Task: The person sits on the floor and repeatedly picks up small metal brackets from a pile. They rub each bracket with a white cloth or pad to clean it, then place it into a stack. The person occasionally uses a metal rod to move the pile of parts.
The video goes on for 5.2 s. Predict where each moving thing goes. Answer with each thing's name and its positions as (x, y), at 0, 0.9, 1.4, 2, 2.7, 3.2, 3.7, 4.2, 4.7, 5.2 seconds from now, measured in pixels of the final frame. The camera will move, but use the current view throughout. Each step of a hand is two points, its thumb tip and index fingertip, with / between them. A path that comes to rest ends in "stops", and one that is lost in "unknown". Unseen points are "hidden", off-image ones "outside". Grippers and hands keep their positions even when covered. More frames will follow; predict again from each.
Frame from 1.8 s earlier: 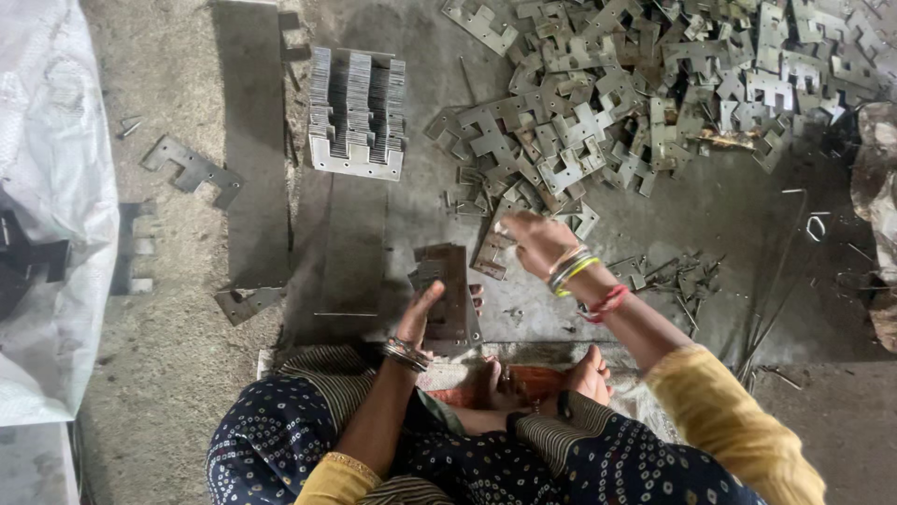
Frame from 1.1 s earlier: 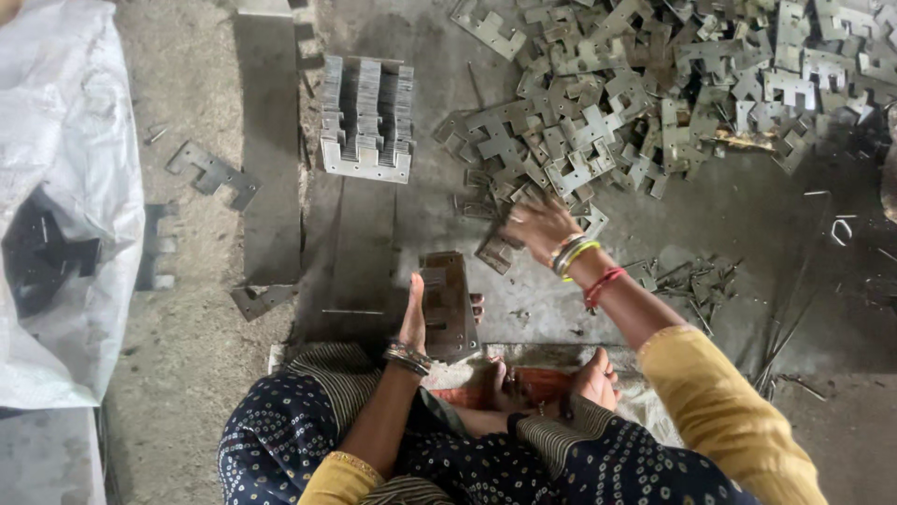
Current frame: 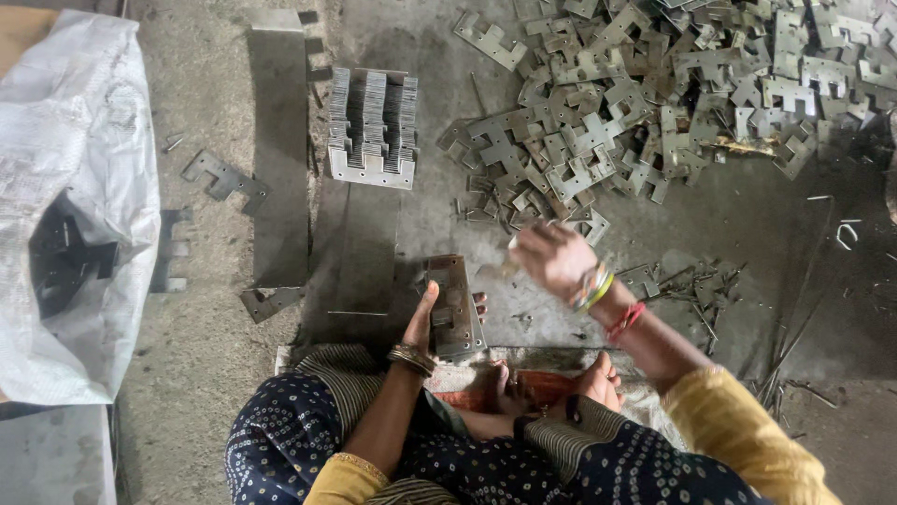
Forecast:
bundle of notched metal plates: (453, 304) (495, 293) (484, 294) (390, 222) (392, 174) (374, 174) stops
E-shaped metal plate: hidden (576, 122) (570, 165) (570, 165) (570, 165) (570, 165) (600, 183) (635, 228) (634, 226) (738, 194)
left hand: (430, 284)/(467, 287) (475, 263)/(472, 271) (469, 314)/(471, 255) (374, 245)/(372, 198) (382, 216)/(343, 126) (432, 275)/(388, 214) (553, 263)/(542, 251) (578, 274)/(567, 273) (587, 282)/(576, 278) (639, 247)/(625, 233)
right hand: (517, 253)/(508, 249) (510, 311)/(525, 277) (512, 314)/(508, 274) (426, 243)/(406, 213) (407, 206)/(450, 134) (601, 197)/(598, 165) (600, 245)/(600, 232) (603, 288)/(607, 276) (602, 293)/(614, 280) (686, 272)/(702, 268)

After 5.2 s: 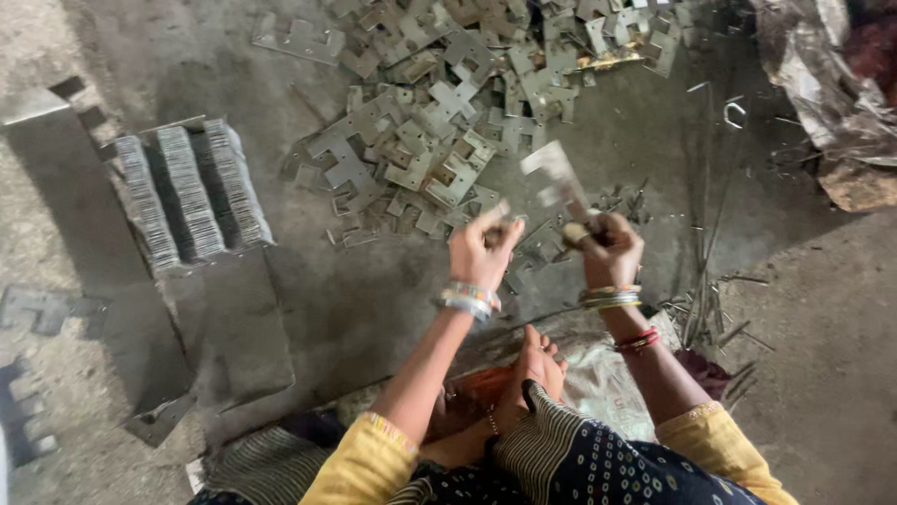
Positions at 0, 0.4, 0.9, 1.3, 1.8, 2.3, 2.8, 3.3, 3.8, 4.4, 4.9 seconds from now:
E-shaped metal plate: (558, 180) (578, 229) (587, 240) (551, 253) (563, 243) (563, 245) (519, 259) (530, 265) (457, 299) (590, 300) (581, 231)
E-shaped metal plate: (522, 271) (522, 271) (547, 249) (519, 235) (520, 230) (451, 267) (203, 389) (195, 366) (310, 362) (353, 342) (386, 332)
scattered nails and metal scraps: (617, 210) (617, 210) (617, 210) (617, 210) (617, 210) (617, 210) (617, 210) (617, 210) (617, 210) (617, 210) (597, 192)
left hand: (517, 228)/(502, 216) (524, 288)/(495, 253) (529, 275)/(507, 255) (506, 238)/(490, 244) (503, 236)/(492, 242) (438, 277)/(423, 272) (171, 385)/(179, 373) (222, 369)/(107, 378) (312, 356)/(280, 328) (348, 346)/(350, 342) (404, 324)/(392, 317)
right hand: (573, 234)/(586, 225) (597, 267)/(604, 262) (588, 267)/(596, 261) (558, 283)/(564, 276) (558, 283)/(561, 272) (571, 273)/(576, 265) (523, 261)/(549, 240) (551, 241)/(557, 236) (492, 280)/(497, 269) (621, 274)/(601, 266) (624, 220)/(608, 199)

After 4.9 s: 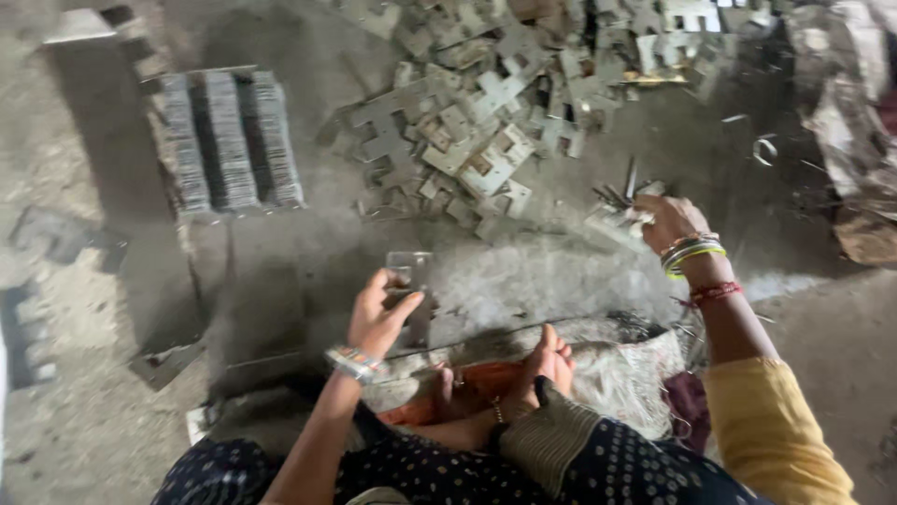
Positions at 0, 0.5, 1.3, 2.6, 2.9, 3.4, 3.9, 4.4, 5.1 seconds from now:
handful of E-shaped metal plates: hidden (409, 287) (403, 306) (404, 298) (408, 295) (410, 294) (412, 302) (419, 303) (421, 305)
scattered nails and metal scraps: (626, 194) (649, 204) stops
left hand: (420, 293)/(409, 285) (392, 269)/(390, 266) (382, 277)/(403, 269) (379, 277)/(418, 281) (381, 284)/(404, 285) (379, 283)/(409, 279) (384, 277)/(418, 278) (387, 275)/(395, 269) (392, 275)/(416, 283)
right hand: (647, 226)/(634, 204) (504, 229)/(492, 201) (504, 237)/(491, 222) (514, 133)/(492, 111) (510, 148)/(491, 115) (523, 191)/(515, 171) (537, 202)/(509, 180) (502, 232)/(484, 225) (510, 238)/(504, 234)

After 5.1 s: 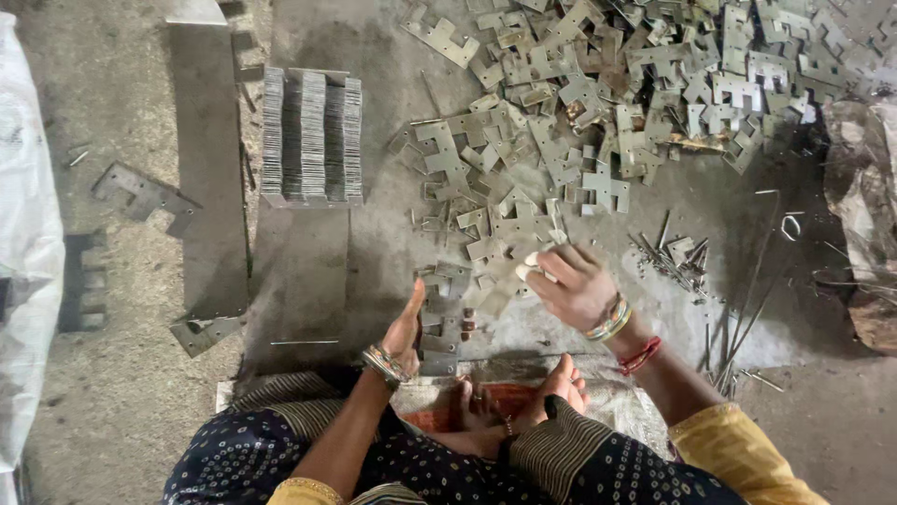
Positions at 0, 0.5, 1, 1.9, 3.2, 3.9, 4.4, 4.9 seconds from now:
left hand: (420, 285)/(437, 297) (415, 290)/(426, 289) (400, 281)/(444, 289) (405, 282)/(444, 284) (441, 305)/(448, 299) (440, 304)/(448, 300) (439, 300)/(446, 296) (423, 293)/(422, 290)
right hand: (538, 267)/(534, 262) (563, 296)/(553, 276) (529, 257)/(520, 233) (539, 273)/(552, 246) (516, 290)/(517, 278) (530, 292)/(528, 273) (552, 277)/(560, 260) (561, 290)/(554, 270)

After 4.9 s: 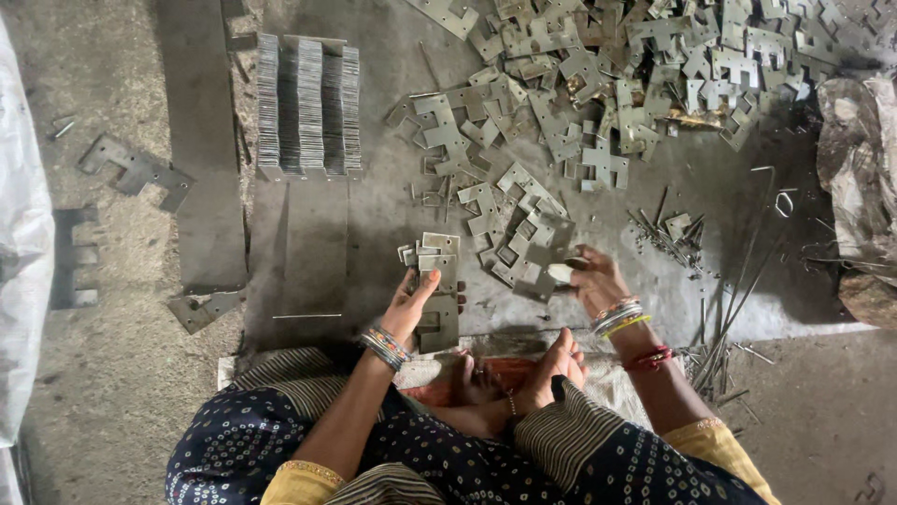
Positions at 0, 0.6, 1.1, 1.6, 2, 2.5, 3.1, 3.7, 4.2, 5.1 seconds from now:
E-shaped metal plate: (481, 213) (481, 213) (481, 213) (481, 213) (481, 213) (481, 213) (481, 213) (493, 243) (436, 290) hidden
left hand: (429, 275)/(426, 272) (406, 259)/(451, 269) (402, 258)/(447, 268) (398, 257)/(447, 264) (394, 254)/(456, 273) (390, 257)/(450, 274) (386, 253)/(441, 259) (422, 274)/(435, 271) (404, 263)/(434, 264) (394, 265)/(443, 273)
right hand: (567, 275)/(561, 254) (533, 246)/(573, 228) (530, 257)/(539, 245) (497, 321)/(481, 313) (546, 253)/(521, 235) (555, 240)/(544, 229) (506, 277)/(491, 260) (493, 236)/(516, 206) (547, 221)/(555, 181) (501, 235)/(511, 195)

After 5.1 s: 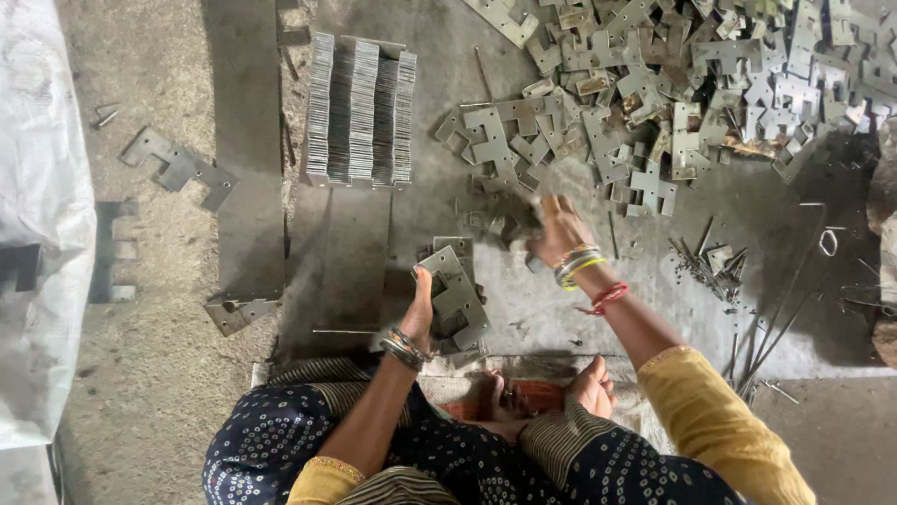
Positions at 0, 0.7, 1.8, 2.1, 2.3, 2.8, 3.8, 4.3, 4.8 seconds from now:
handful of E-shaped metal plates: (453, 293) (463, 290) (456, 292) (453, 282) (457, 281) (448, 282) (450, 266) (456, 283) (454, 280)
E-shaped metal plate: (491, 142) (491, 142) (477, 144) (476, 155) (455, 251) hidden hidden hidden hidden
E-shaped metal plate: hidden hidden hidden hidden (480, 164) (484, 151) (452, 262) hidden hidden
E-shaped metal plate: hidden hidden hidden hidden (541, 199) hidden hidden (579, 190) (561, 199)
left hand: (422, 266)/(468, 278) (453, 285)/(454, 275) (438, 274)/(465, 276) (422, 263)/(464, 264) (418, 255)/(465, 263) (423, 266)/(463, 264) (421, 257)/(465, 259) (443, 269)/(469, 282) (447, 269)/(470, 277)
right hand: (529, 244)/(543, 204) (539, 143)/(532, 104) (494, 176)/(521, 144) (500, 186)/(506, 178) (495, 240)/(496, 229) (480, 174)/(507, 145) (532, 209)/(494, 211) (570, 232)/(577, 207) (567, 230)/(577, 203)

